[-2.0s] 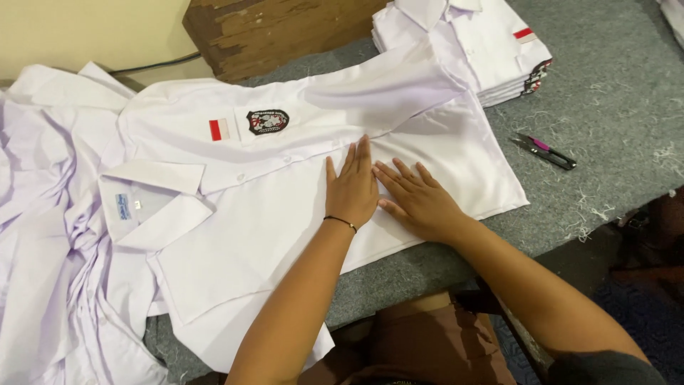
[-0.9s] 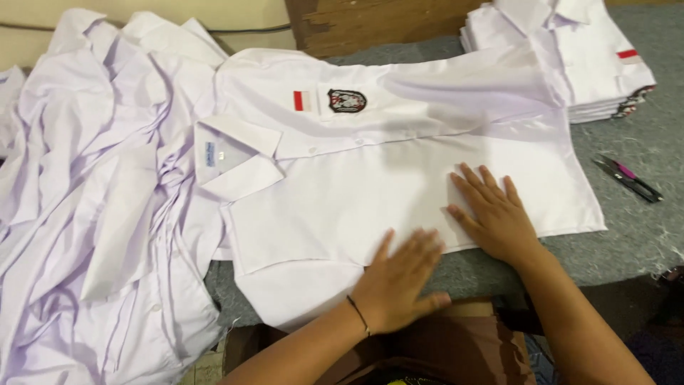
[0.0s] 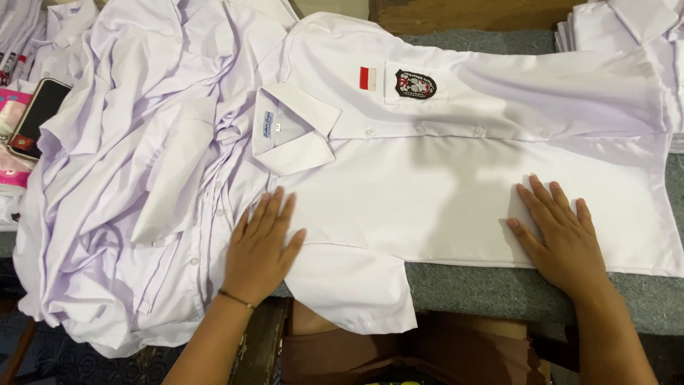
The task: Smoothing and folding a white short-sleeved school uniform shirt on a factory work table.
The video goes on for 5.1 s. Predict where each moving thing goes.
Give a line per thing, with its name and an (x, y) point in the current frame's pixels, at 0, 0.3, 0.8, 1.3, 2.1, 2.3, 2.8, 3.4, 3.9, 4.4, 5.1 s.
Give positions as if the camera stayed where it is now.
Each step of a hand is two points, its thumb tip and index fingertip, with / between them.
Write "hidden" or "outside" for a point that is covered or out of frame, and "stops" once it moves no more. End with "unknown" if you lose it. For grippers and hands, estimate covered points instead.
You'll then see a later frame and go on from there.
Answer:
left hand: (302, 232)/(292, 192) (275, 232)/(263, 202) (320, 278)/(317, 231) (284, 244)/(262, 208) (281, 250)/(275, 226) (284, 253)/(279, 228) outside/(367, 363) (405, 353)/(430, 308) (418, 294)/(413, 294) (418, 298)/(436, 277) outside/(499, 366)

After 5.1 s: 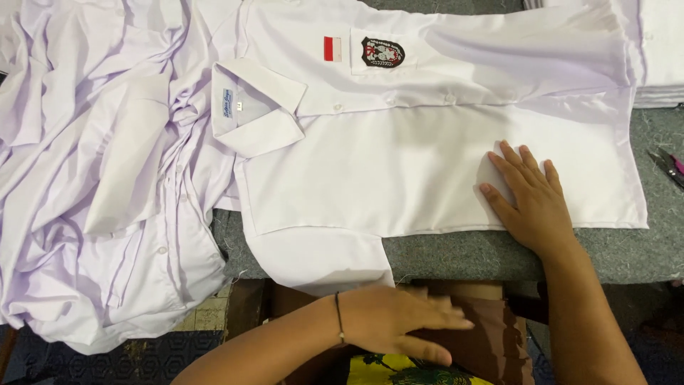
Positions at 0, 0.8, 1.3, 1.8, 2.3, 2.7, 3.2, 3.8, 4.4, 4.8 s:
left hand: (444, 359)/(472, 325) (393, 225)/(391, 223) (392, 219)/(388, 220) (391, 217)/(391, 224) (415, 314)/(429, 300) (336, 219)/(334, 179) (275, 232)/(255, 191) (270, 244)/(258, 203) (265, 258)/(240, 219) (240, 262)/(232, 221)
right hand: (486, 188)/(492, 153) (416, 234)/(411, 225) (409, 228)/(403, 228) (430, 306)/(439, 306) (448, 222)/(439, 208) (396, 249)/(383, 205) (421, 237)/(404, 199) (587, 193)/(603, 155) (622, 190)/(641, 167) (642, 204)/(645, 179)

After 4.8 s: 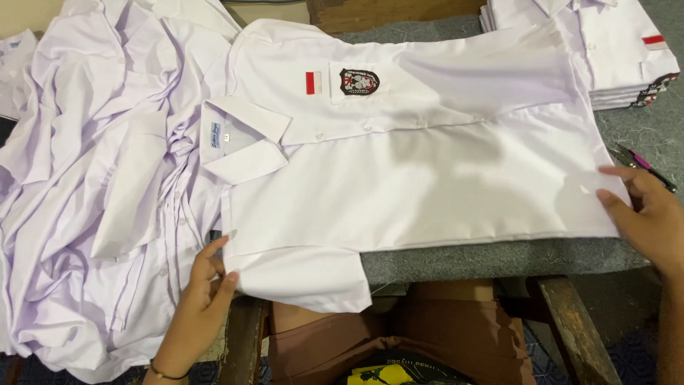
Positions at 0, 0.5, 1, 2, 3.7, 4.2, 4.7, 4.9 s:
white short-sleeved school uniform shirt: (400, 141) (399, 167) (401, 191) (400, 186) hidden (464, 340) (394, 224) (391, 215)
left hand: (235, 275)/(227, 238) (234, 315)/(229, 298) (268, 308)/(262, 291) (327, 184)/(320, 157) unknown
right hand: (603, 194)/(603, 172) (598, 263)/(594, 231) (586, 222)/(584, 213) (467, 186)/(468, 153) unknown

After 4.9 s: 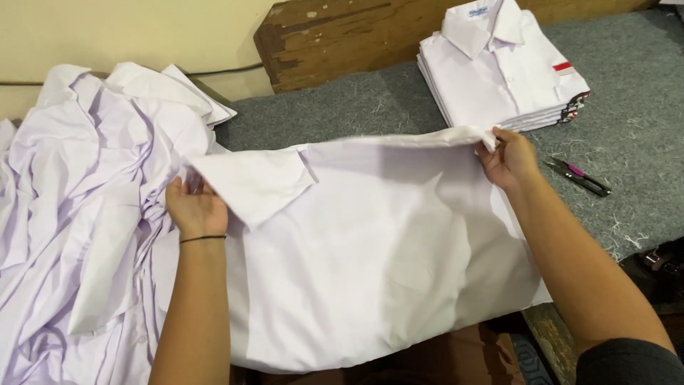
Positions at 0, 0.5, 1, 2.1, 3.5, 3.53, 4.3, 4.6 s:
white short-sleeved school uniform shirt: (361, 251) (353, 242) stops
left hand: (178, 173)/(190, 174) (178, 134)/(187, 144) (241, 140)/(221, 105) (306, 153)/(297, 139) (290, 174)/(281, 159) (290, 174)/(281, 158) (299, 199)/(282, 180) (448, 294)/(432, 240)
right hand: (496, 132)/(492, 134) (462, 112)/(468, 109) (414, 161)/(415, 142) (409, 163)/(411, 147) (388, 146)/(393, 122) (382, 151)/(385, 127) (486, 183)/(490, 159) (479, 197)/(478, 174)

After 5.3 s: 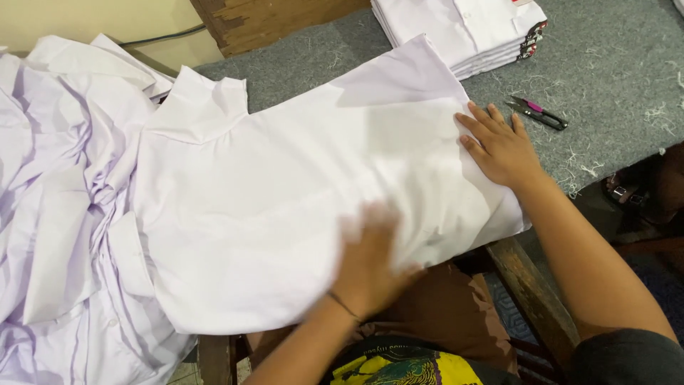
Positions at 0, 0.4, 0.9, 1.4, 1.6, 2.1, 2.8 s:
left hand: (417, 268)/(395, 211) (428, 261)/(432, 233) (464, 321)/(468, 295) (448, 306)/(452, 265) (451, 332)/(463, 307) (426, 335)/(437, 308) (469, 302)/(479, 263)

